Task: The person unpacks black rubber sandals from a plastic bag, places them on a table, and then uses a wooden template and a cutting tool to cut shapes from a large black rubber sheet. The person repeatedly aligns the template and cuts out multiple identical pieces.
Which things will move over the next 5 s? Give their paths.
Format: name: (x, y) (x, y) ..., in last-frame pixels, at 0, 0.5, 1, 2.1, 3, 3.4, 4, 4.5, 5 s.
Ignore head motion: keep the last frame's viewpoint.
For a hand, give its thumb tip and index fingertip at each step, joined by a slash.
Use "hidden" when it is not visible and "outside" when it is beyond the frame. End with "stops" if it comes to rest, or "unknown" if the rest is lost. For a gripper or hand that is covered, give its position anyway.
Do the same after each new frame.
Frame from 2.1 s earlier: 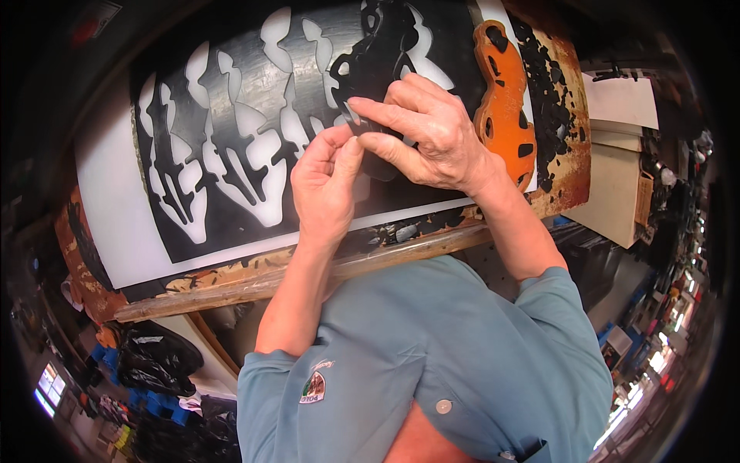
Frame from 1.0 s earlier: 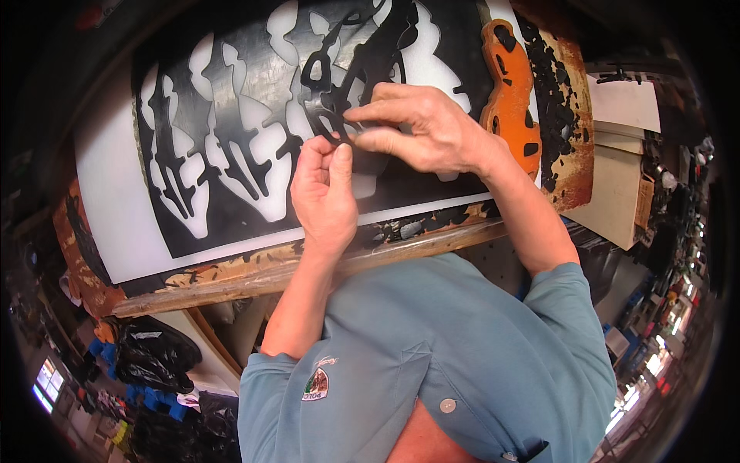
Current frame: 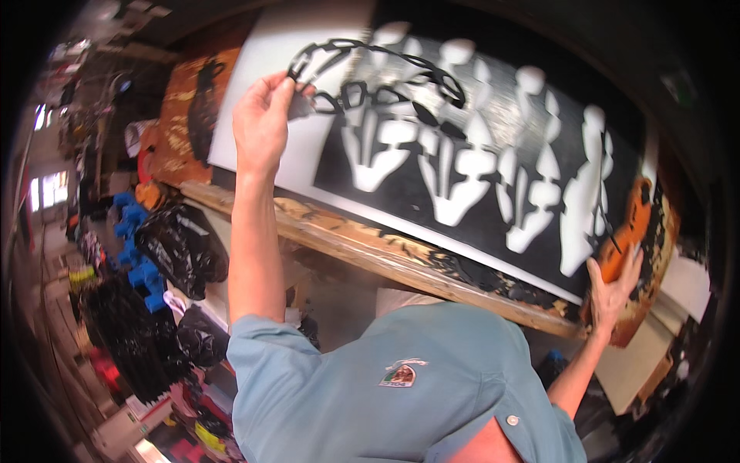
orange cutting die: (628, 229) (627, 234) (629, 233) (655, 263) (620, 238) (593, 238) (562, 213) (414, 101) (412, 117)
large black rubber sheet: (486, 156) (486, 156) (486, 156) (517, 148) (501, 187) (486, 185) (475, 170) stops
black rubber openwork cutout: (370, 79) (208, 109) (203, 105) stops
left hand: (286, 83)/(292, 76) (196, 149)/(195, 149) (493, 275)/(525, 225) (497, 273)/(512, 252) (487, 364)/(473, 347) (479, 345)/(481, 327) (375, 154)/(379, 124) (380, 161)/(374, 121) (374, 151)/(373, 117)
right hand: (596, 259)/(635, 241) (603, 263)/(635, 249) (586, 268)/(627, 251) (658, 277)/(643, 244) (582, 274)/(617, 244) (553, 280)/(602, 247) (531, 276)/(576, 227) (404, 171)/(428, 121) (400, 175)/(435, 113)

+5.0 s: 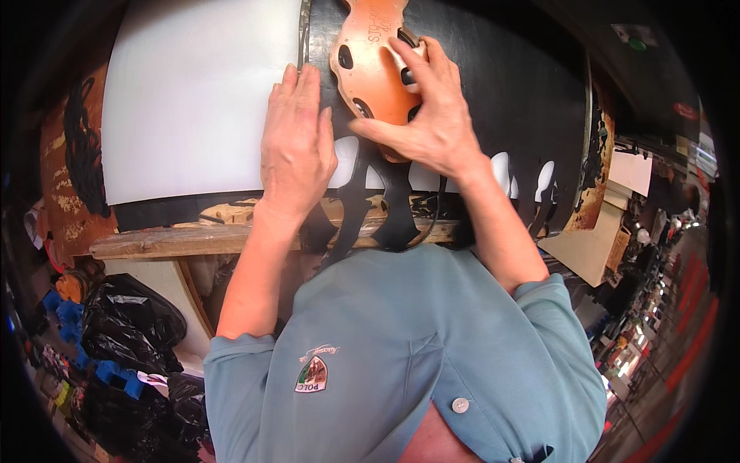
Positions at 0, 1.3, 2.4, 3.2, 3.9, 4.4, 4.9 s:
orange cutting die: (373, 58) hidden (310, 81) (332, 200) (427, 218) (429, 225) (429, 225)
large black rubber sheet: (486, 110) (416, 112) (402, 134) (380, 243) stops
black rubber openwork cutout: hidden hidden hidden (306, 228) (324, 221) (314, 247) (310, 242)
sliding press tray with white cutting board: (197, 104) (162, 125) (160, 164) (193, 234) stops
left hand: (320, 111)/(315, 69) (308, 111)/(301, 115) (336, 169)/(323, 166) (283, 234)/(271, 213) (311, 243)/(304, 219) (305, 264)/(318, 248) (308, 256)/(318, 252)
right hand: (361, 131)/(391, 50) (569, 95)/(557, 104) (490, 140)/(491, 133) (332, 264)/(346, 181) (417, 285)/(442, 212) (339, 286)/(327, 256) (332, 268)/(316, 259)

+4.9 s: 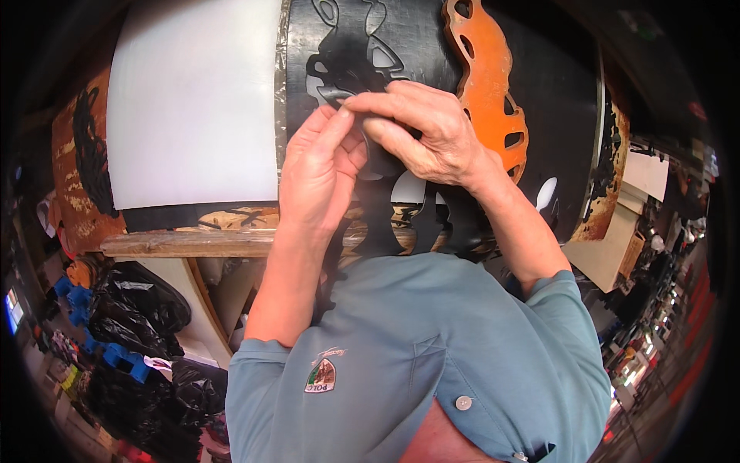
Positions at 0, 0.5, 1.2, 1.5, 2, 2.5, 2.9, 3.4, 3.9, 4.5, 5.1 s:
orange cutting die: (488, 83) (488, 83) (488, 83) (488, 83) (488, 83) (488, 83) (488, 83) (481, 83) (480, 70) (454, 68) (443, 75)
black rubber openwork cutout: (350, 64) (322, 98) (183, 130) (162, 156) hidden (99, 149) (91, 156) stops
left hand: (339, 105)/(354, 100) (283, 119)/(295, 107) (149, 164)/(164, 168) (95, 151)/(110, 153) unknown
right hand: (370, 122)/(353, 95) (487, 25)/(469, 24) (522, 39)/(506, 31) (500, 33)/(487, 27) (504, 34)/(491, 26) (504, 32)/(492, 24) (405, 159)/(413, 96) (458, 158)/(494, 95) (454, 122)/(484, 70) (439, 132)/(472, 52) (437, 158)/(483, 78)

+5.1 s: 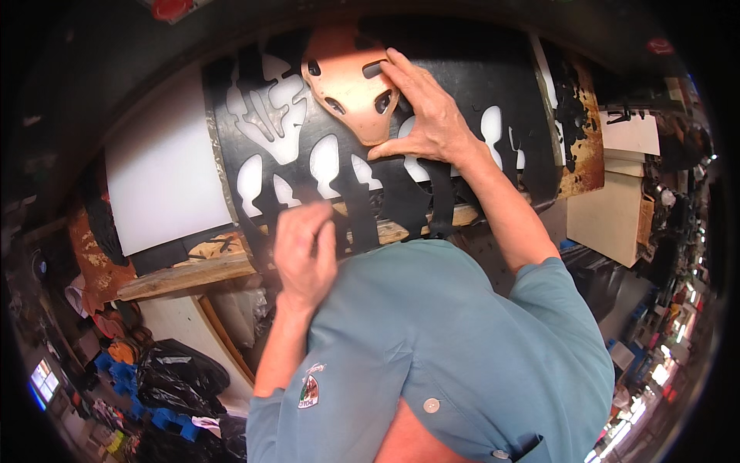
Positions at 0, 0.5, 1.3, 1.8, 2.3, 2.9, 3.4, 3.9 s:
orange cutting die: (350, 79) (338, 106) (338, 106) (338, 106) (309, 71) (349, 54) (423, 58) (449, 87)
large black rubber sheet: (387, 133) (379, 145) (387, 163) (372, 167) (270, 100) stops
black rubber openwork cutout: hidden hidden hidden hidden hidden hidden (328, 89) (344, 94)
sliding press tray with white cutting board: (164, 168) (160, 199) (162, 231) (156, 206) (164, 168) stops
left hand: (329, 219)/(327, 203) (328, 212)/(319, 220) (338, 200)/(328, 203) (345, 210)/(335, 214) (285, 133)/(277, 113) (347, 141)/(326, 114) (318, 116)/(330, 128) (330, 132)/(337, 131)
right hand: (374, 155)/(386, 67) (572, 61)/(568, 66) (454, 157)/(465, 163) (473, 157)/(475, 161) (310, 127)/(326, 57) (358, 88)/(365, 40) (448, 77)/(429, 42) (412, 136)/(431, 81)

